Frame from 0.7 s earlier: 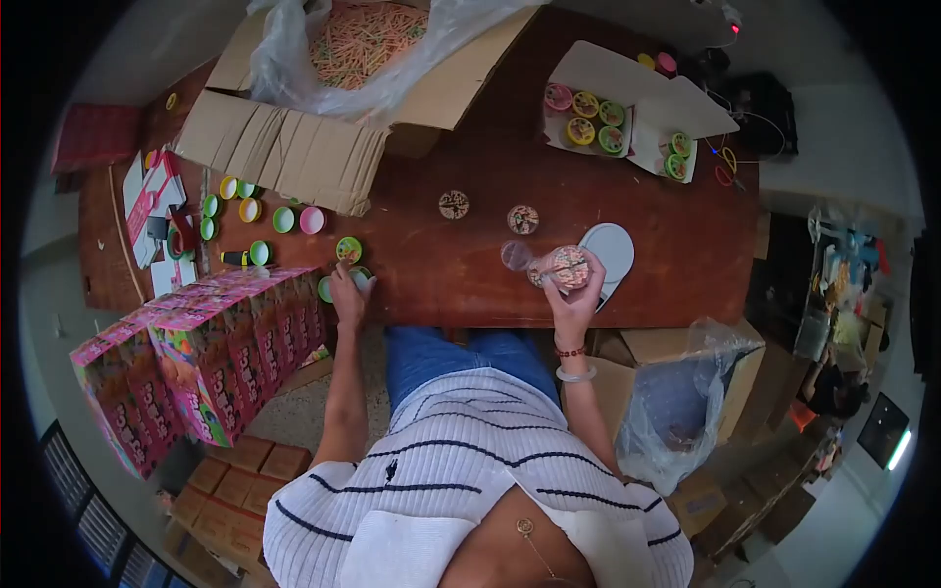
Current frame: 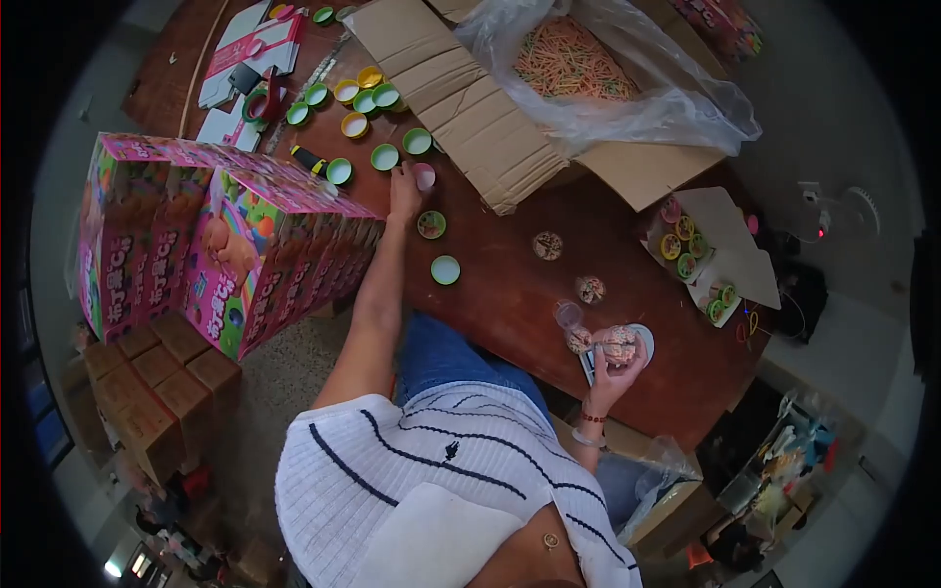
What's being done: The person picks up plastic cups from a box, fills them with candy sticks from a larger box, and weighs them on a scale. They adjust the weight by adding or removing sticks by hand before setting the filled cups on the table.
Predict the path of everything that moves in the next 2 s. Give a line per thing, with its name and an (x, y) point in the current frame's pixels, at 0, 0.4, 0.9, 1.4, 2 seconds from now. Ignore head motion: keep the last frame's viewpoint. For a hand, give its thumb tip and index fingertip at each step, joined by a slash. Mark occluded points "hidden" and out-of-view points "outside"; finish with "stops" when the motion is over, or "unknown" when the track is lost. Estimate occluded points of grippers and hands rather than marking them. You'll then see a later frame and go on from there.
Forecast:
clear cup of candy sticks: (616, 347) (581, 319) (618, 349) (631, 359) hidden
pink plastic lid: (423, 176) (555, 298) (608, 334) (627, 346) (632, 337)
left hand: (433, 187)/(410, 160) (549, 322)/(567, 263) (623, 344)/(622, 314) (634, 317)/(620, 326) (654, 352)/(657, 328)
right hand: (599, 348)/(636, 334) (562, 336)/(602, 296) (607, 353)/(619, 336) (624, 363)/(658, 350) (648, 315)/(620, 307)

